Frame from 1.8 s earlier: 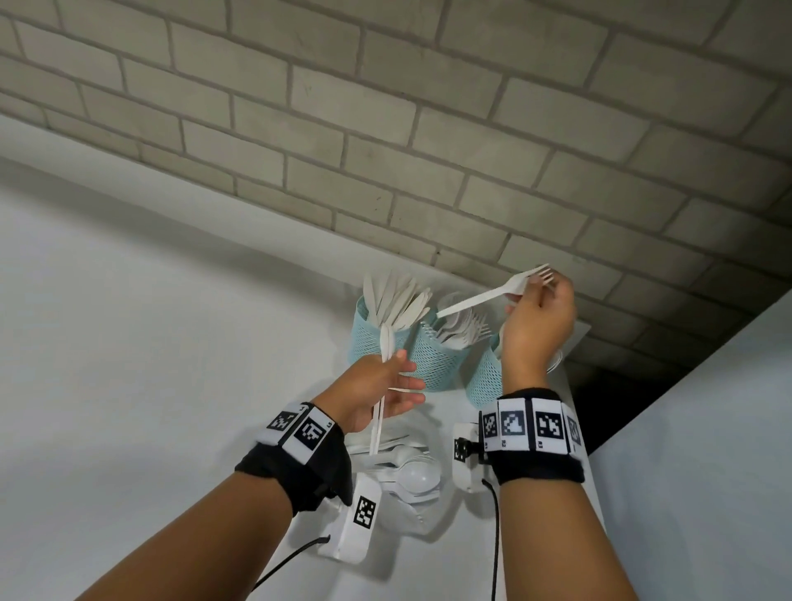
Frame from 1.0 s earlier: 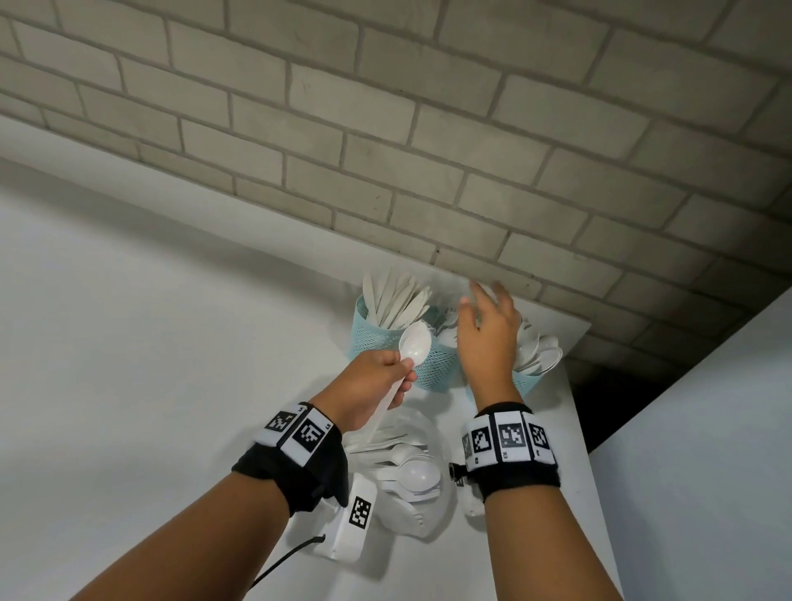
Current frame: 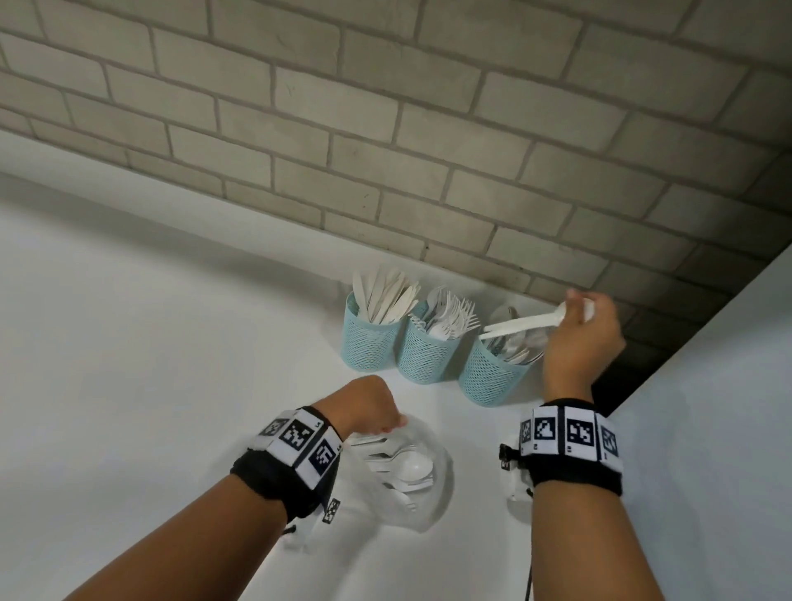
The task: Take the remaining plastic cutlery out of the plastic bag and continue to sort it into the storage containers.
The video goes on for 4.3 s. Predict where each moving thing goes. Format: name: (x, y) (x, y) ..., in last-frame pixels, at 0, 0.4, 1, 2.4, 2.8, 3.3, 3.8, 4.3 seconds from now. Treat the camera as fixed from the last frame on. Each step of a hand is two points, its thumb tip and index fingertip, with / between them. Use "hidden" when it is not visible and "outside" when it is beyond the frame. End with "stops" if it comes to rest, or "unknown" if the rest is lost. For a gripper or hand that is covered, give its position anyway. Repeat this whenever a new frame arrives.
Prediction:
clear plastic bag: (398, 473) (398, 473) (398, 473) (397, 447) (398, 445) (398, 450) (399, 460) (399, 460)
pair of white plastic spoons: (538, 321) (517, 332) hidden hidden hidden hidden hidden hidden
white plastic fork: hidden hidden hidden hidden hidden (404, 440) (409, 391) (413, 382)
few white plastic spoons: hidden hidden hidden hidden (405, 426) (404, 418) (393, 378) (386, 376)
left hand: (407, 410)/(388, 426) (377, 448)/(375, 409) (389, 447)/(372, 409) (397, 449)/(374, 444) (390, 426)/(388, 419) (398, 424)/(388, 422) (408, 388)/(409, 389) (413, 363)/(426, 365)
right hand: (575, 289)/(573, 296) (500, 328)/(498, 328) (396, 401)/(383, 396) (441, 401)/(428, 360) (448, 405)/(433, 374) (451, 413)/(436, 384) (456, 354)/(444, 345) (426, 332)/(423, 323)

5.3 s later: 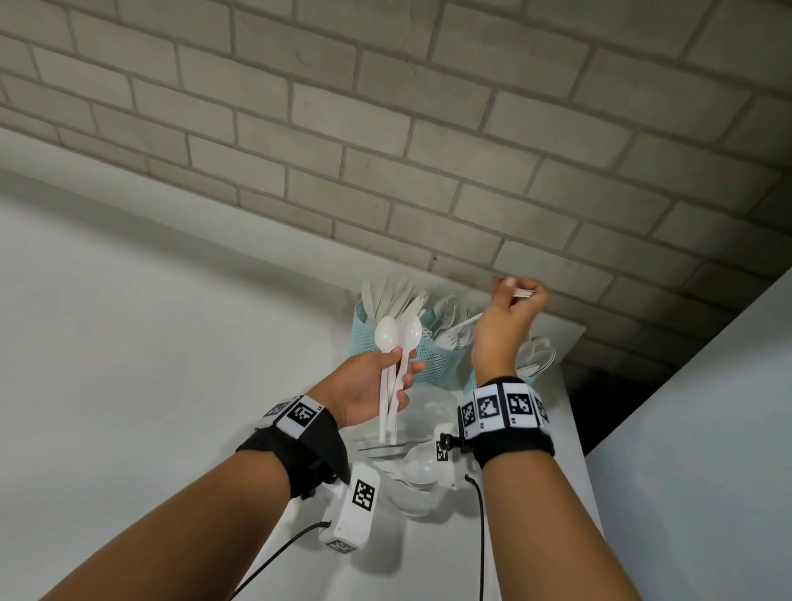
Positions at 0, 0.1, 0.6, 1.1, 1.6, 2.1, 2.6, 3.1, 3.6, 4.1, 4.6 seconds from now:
clear plastic bag: (411, 459) (411, 459) (411, 459) (411, 459) (411, 459) (411, 459) (411, 459) (411, 459) (411, 459) (411, 459) (404, 475)
few white plastic spoons: (392, 374) (394, 374) (392, 378) (391, 379) (403, 363) (402, 357) (420, 367) (564, 318) (508, 338) hidden hidden
left hand: (406, 352)/(419, 354) (406, 355)/(420, 353) (406, 359)/(418, 356) (411, 370)/(424, 361) (417, 351)/(428, 361) (409, 337)/(428, 356) (429, 347)/(440, 381) (427, 419)/(410, 428) (403, 459)/(394, 426) (409, 452)/(391, 429) (411, 460)/(390, 434)
right hand: (514, 282)/(517, 281) (485, 291)/(488, 291) (439, 304)/(443, 291) (383, 332)/(400, 326) (417, 325)/(418, 319) (411, 330)/(422, 302) (423, 313)/(432, 302) (621, 278)/(600, 282) (502, 326)/(503, 320) (511, 320)/(523, 305) (421, 404)/(414, 408)

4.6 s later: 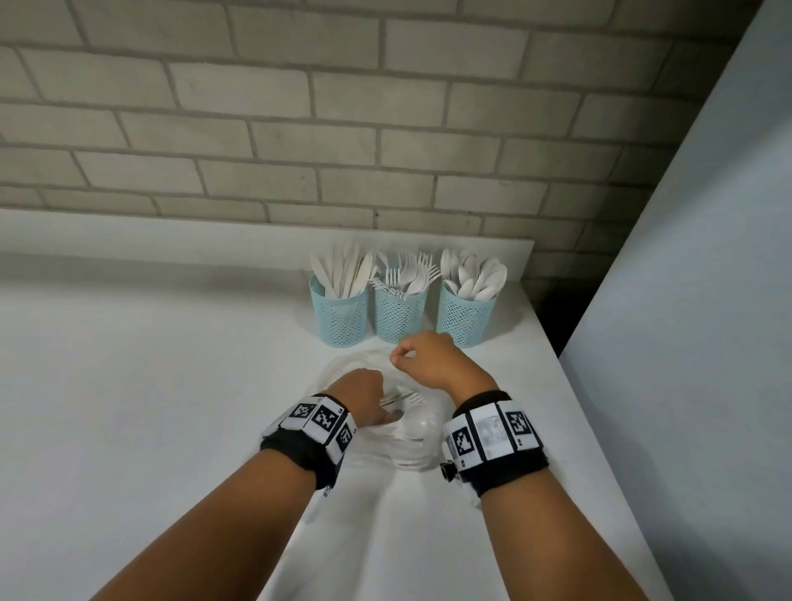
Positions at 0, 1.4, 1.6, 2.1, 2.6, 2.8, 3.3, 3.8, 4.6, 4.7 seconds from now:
white plastic knife: hidden (380, 371) (371, 370) (374, 354) (381, 283) (381, 220) (337, 274) (329, 257) hidden hidden
white plastic knife: hidden (386, 375) (380, 378) (384, 366) (395, 290) (395, 229) (357, 293) (352, 233) hidden hidden
white plastic fork: hidden hidden (370, 361) (366, 341) (349, 334) (331, 329) (316, 331) (313, 331) (334, 330) (342, 330)
left hand: (402, 406)/(378, 390) (385, 363)/(399, 374) (384, 357)/(401, 354) (390, 333)/(403, 330) (369, 318)/(383, 319) (349, 308)/(364, 310) (320, 302)/(348, 315) (318, 305)/(342, 315) (306, 277)/(364, 309) (313, 274)/(372, 310)
right hand: (396, 354)/(391, 360) (433, 362)/(405, 347) (423, 331)/(402, 323) (380, 317)/(375, 317) (392, 245)/(388, 246) (406, 184)/(402, 181) (349, 250)/(337, 244) (362, 189)/(346, 178) (309, 260)/(309, 260) (324, 274)/(326, 252)

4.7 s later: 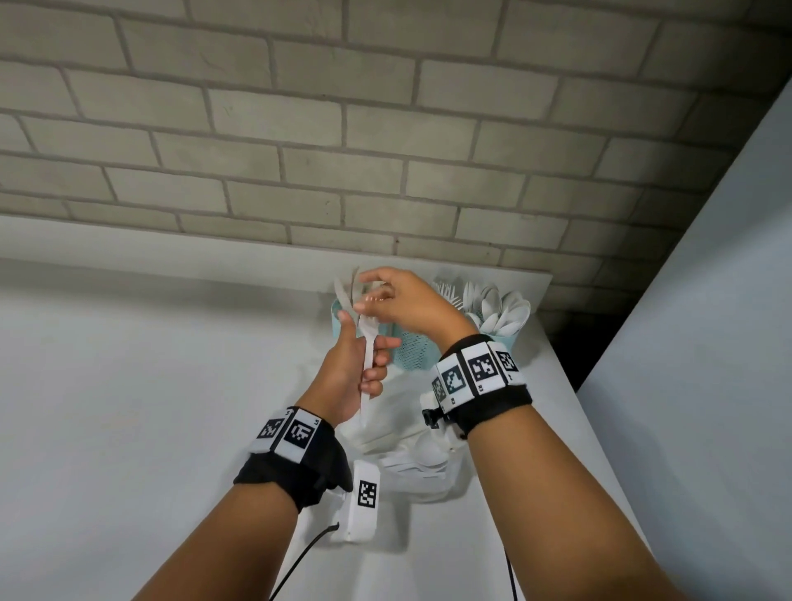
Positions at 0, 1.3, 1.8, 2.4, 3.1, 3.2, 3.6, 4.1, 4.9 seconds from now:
white plastic fork: (368, 362) (432, 299) hidden hidden hidden hidden hidden hidden hidden
bunch of white plastic spoons: hidden (417, 445) (411, 434) (404, 413) (386, 396) (385, 393) (376, 382) (374, 384) (370, 384)
white plastic fork: hidden hidden hidden hidden hidden (390, 396) (392, 381) (391, 379) (413, 348)
white plastic spoon: hidden hidden hidden hidden hidden hidden (409, 387) (409, 386) (436, 367)
left hand: (342, 305)/(398, 343) (413, 467)/(390, 429) (415, 447)/(394, 433) (402, 416)/(392, 422) (403, 380)/(407, 373) (400, 379)/(405, 367) (401, 362)/(416, 362) (402, 363)/(410, 364) (394, 353)/(401, 365)
right hand: (352, 305)/(353, 282) (442, 300)/(430, 283) (418, 399)/(408, 392) (454, 397)/(428, 389) (421, 372)/(411, 351) (407, 360)/(408, 348) (396, 354)/(397, 339) (406, 338)/(403, 340) (430, 307)/(422, 305)

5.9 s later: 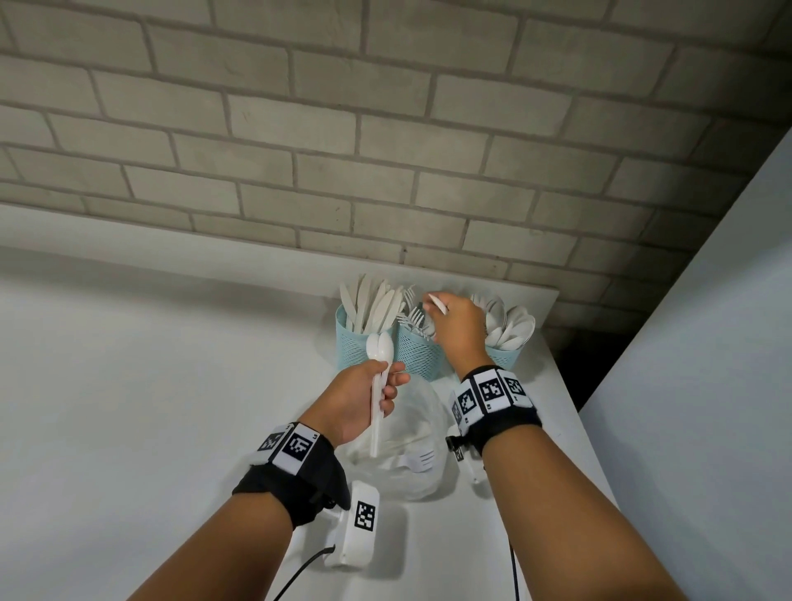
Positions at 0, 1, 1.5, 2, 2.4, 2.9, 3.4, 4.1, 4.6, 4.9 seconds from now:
bunch of white plastic spoons: (377, 390) (394, 371) (410, 362) (406, 365) (416, 361) (443, 342) (525, 309) hidden hidden hidden
white plastic spoon: (445, 325) (421, 372) (416, 360) (414, 363) (421, 361) (445, 342) (528, 309) hidden hidden hidden
left hand: (386, 365)/(406, 368) (402, 386)/(418, 367) (404, 347)/(433, 376) (404, 357)/(416, 370) (409, 356)/(418, 371) (399, 344)/(418, 376) (410, 401)/(404, 417) (403, 451)/(392, 423) (411, 467)/(391, 434) (408, 461)/(404, 444)
right hand: (429, 298)/(424, 293) (387, 331)/(392, 331) (416, 318)/(404, 308) (396, 330)/(406, 315) (414, 322)/(431, 302) (456, 303)/(468, 293) (553, 274)/(549, 268) (446, 313)/(434, 311) (422, 439)/(407, 403) (439, 433)/(419, 382)

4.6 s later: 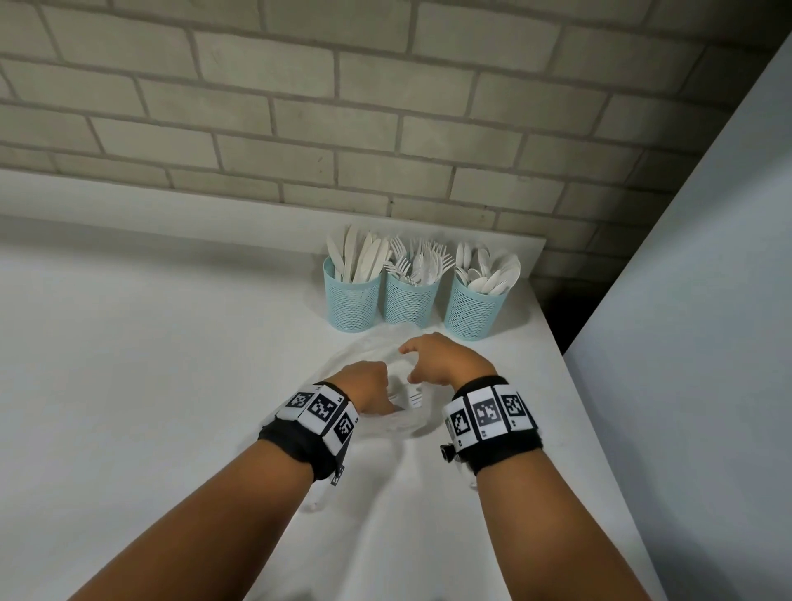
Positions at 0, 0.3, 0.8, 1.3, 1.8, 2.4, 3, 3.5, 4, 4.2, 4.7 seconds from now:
white plastic knife: hidden hidden hidden hidden (386, 356) (404, 331) (404, 314) (378, 229) hidden hidden hidden
bunch of white plastic forks: (403, 397) (403, 394) (395, 381) (394, 369) (376, 348) (383, 330) (364, 323) (326, 306) (337, 306) (352, 310) (388, 310)
left hand: (401, 405)/(383, 378) (399, 399)/(394, 386) (382, 385)/(375, 375) (389, 379)/(379, 371) (391, 356)/(393, 357) (407, 322)/(416, 316) (384, 311)/(398, 305) (339, 291)/(349, 287) (349, 298)/(370, 287) (363, 302)/(390, 292) (389, 305)/(412, 323)
right hand: (411, 379)/(397, 348) (428, 373)/(408, 328) (436, 370)/(410, 320) (445, 371)/(419, 324) (445, 385)/(426, 338) (395, 296)/(388, 298) (407, 261)/(397, 275) (383, 188)/(390, 188) (352, 220)/(355, 203) (354, 239)/(359, 226) (400, 276)/(395, 263)

